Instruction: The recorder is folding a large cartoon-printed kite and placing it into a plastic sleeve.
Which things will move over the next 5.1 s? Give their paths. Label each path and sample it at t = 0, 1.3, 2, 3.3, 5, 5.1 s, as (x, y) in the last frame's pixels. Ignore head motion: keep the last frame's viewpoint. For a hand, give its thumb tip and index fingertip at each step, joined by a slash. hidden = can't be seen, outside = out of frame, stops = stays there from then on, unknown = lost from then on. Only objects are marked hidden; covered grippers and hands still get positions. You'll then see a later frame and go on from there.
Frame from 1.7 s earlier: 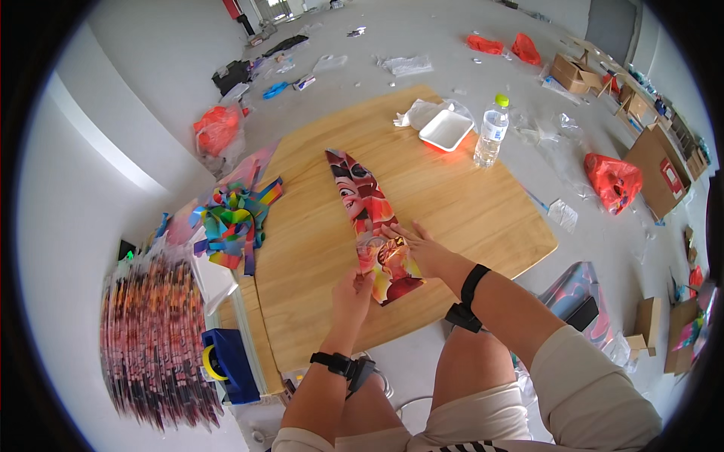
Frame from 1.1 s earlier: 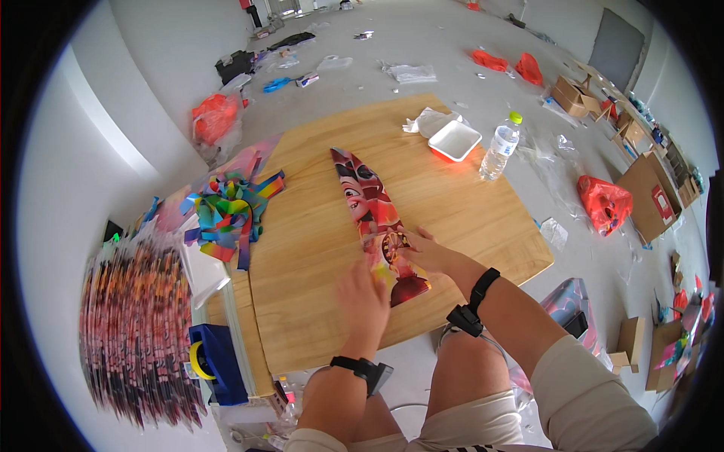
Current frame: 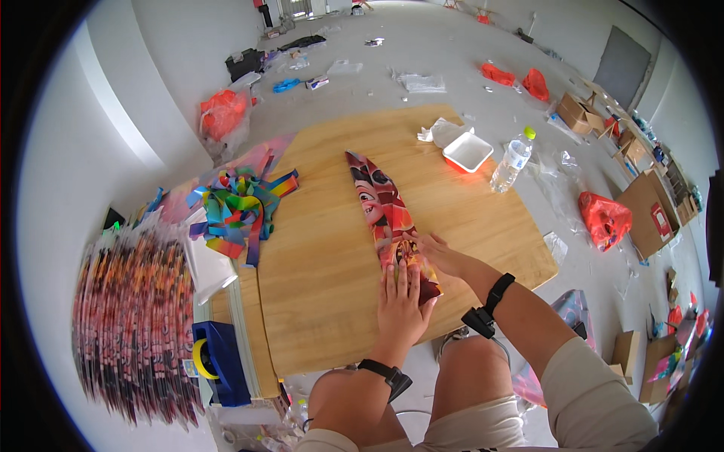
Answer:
folded red cartoon-printed kite: (393, 228) (396, 228) (393, 225) (394, 225) (508, 254) (525, 292)
left hand: (434, 298)/(416, 264) (414, 276)/(411, 250) (419, 270)/(415, 246) (393, 262)/(370, 248) (477, 360)/(473, 339) (475, 398)/(473, 372)
right hand: (417, 246)/(407, 236) (418, 339)/(416, 298) (416, 337)/(413, 299) (404, 283)/(413, 247) (505, 370)/(484, 347) (509, 413)/(486, 385)

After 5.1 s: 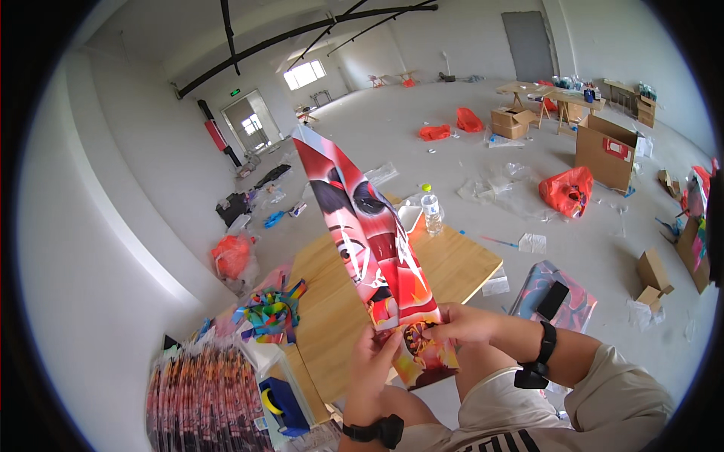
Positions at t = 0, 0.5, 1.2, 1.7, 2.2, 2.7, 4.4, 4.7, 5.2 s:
folded red cartoon-printed kite: (387, 271) (448, 298) (456, 289) (426, 321) (406, 338) (415, 332) (430, 335) (427, 336) (423, 336)
left hand: (398, 332)/(393, 320) (414, 398)/(402, 393) (434, 396)/(436, 387) (418, 397)/(405, 364) (411, 388)/(405, 387) (410, 391)/(412, 388) (276, 366)/(274, 364) (272, 365)/(271, 364) (256, 357)/(253, 357)
right hand: (421, 334)/(406, 326) (450, 347)/(434, 334) (449, 334)/(435, 317) (441, 369)/(427, 364) (433, 383)/(425, 383) (440, 381)/(432, 384) (439, 370)/(429, 369) (436, 372)/(425, 370) (432, 373)/(422, 370)

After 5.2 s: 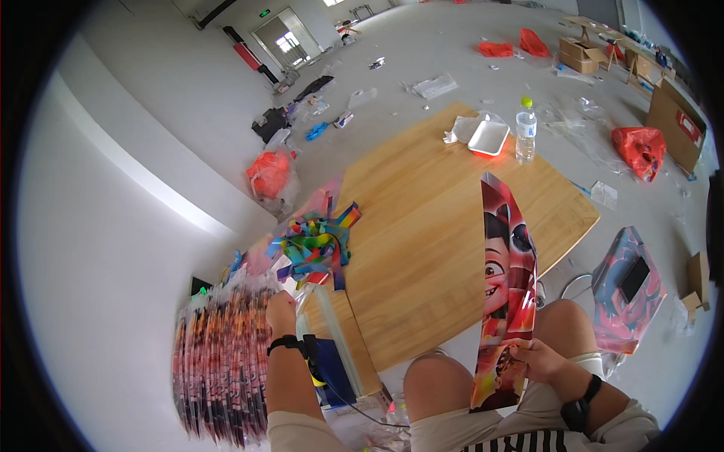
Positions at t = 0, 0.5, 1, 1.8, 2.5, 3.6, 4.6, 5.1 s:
folded red cartoon-printed kite: (508, 299) (500, 305) (521, 306) (568, 336) (578, 314) (554, 296) (528, 309) (507, 310)
clear plastic sleeve: (301, 294) (273, 291) (264, 297) (412, 367) (446, 368) (498, 399) (438, 278) (430, 373)
left hand: (294, 301)/(291, 301) (252, 297)/(249, 297) (228, 305)/(223, 307) (349, 380)/(356, 353) (412, 408)/(439, 383) (516, 370)/(515, 359) (403, 340)/(407, 330) (461, 376)/(461, 364)
right hand: (511, 350)/(499, 343) (506, 350)/(492, 345) (525, 348)/(511, 341) (573, 389)/(533, 369) (582, 363)/(549, 342) (595, 366)/(572, 355) (537, 362)/(512, 345) (513, 338)/(500, 335)

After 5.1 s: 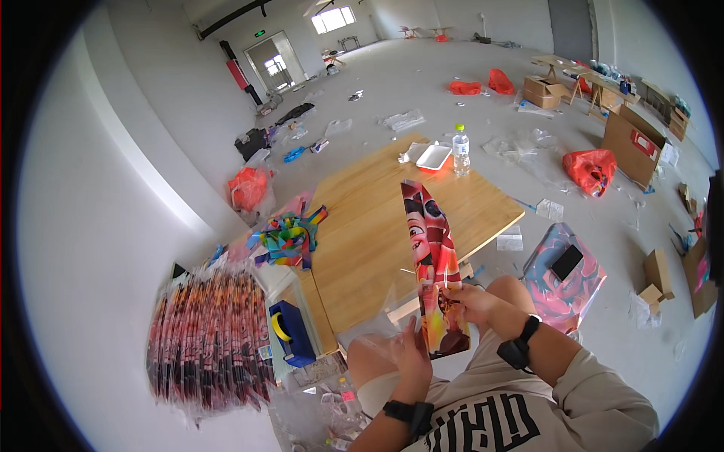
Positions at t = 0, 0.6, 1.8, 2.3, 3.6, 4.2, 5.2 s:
folded red cartoon-printed kite: (437, 269) (426, 261) (364, 221) (500, 198) (506, 324) (500, 325) (493, 321)
clear plastic sleeve: (379, 330) (391, 320) (365, 281) (329, 211) (386, 284) (400, 294) (397, 292)
left hand: (405, 330)/(406, 325) (416, 335)/(399, 315) (394, 302)/(400, 295) (302, 221)/(311, 203) (366, 281)/(381, 275) (389, 289)/(403, 272) (397, 291)/(408, 274)
right hand: (444, 292)/(434, 291) (459, 289)/(450, 288) (404, 245)/(388, 243) (529, 261)/(509, 250) (555, 351)/(548, 356) (549, 350)/(543, 355) (545, 343)/(541, 349)

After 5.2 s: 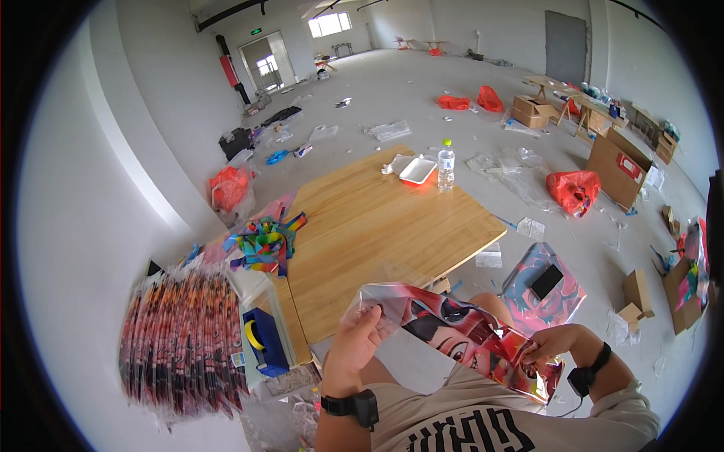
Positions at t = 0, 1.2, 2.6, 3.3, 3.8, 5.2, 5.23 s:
folded red cartoon-printed kite: (471, 339) (490, 322) (492, 312) (553, 290) (508, 351) (505, 343) (503, 343)
clear plastic sleeve: (376, 307) (401, 277) (389, 263) (365, 251) (385, 273) (389, 253) (388, 253)
left hand: (375, 307)/(387, 290) (413, 284)/(423, 266) (407, 266)/(378, 222) (373, 287)/(366, 254) (403, 311)/(409, 310) (408, 298)/(420, 298) (409, 299)/(420, 298)
right hand: (524, 362)/(519, 368) (539, 353)/(532, 358) (531, 347)/(522, 351) (564, 341)/(553, 339) (544, 379)/(536, 383) (544, 368)/(542, 374) (542, 369)/(541, 374)

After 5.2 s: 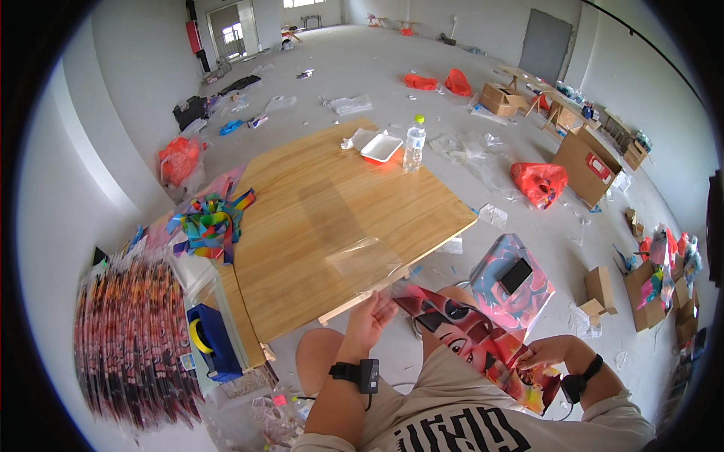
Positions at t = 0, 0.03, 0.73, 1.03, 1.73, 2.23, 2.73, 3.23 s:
folded red cartoon-printed kite: (477, 341) (475, 341) (446, 324) (439, 325) (432, 323) (412, 311) (405, 299) (407, 295)
clear plastic sleeve: (348, 240) (347, 239) (354, 258) (350, 260) (351, 260) (355, 261) (367, 252) (376, 253)
left hand: (371, 292)/(384, 292) (371, 293)/(384, 292) (395, 308)/(401, 304) (391, 314)/(392, 316) (394, 309)/(401, 307) (392, 315)/(396, 300) (405, 324)/(407, 295) (411, 327)/(408, 302)
right hand: (519, 369)/(517, 373) (518, 369)/(515, 374) (484, 354)/(476, 356) (478, 353)/(468, 354) (467, 353)/(459, 353) (446, 339)/(444, 339) (431, 325)/(426, 323) (428, 324)/(417, 323)

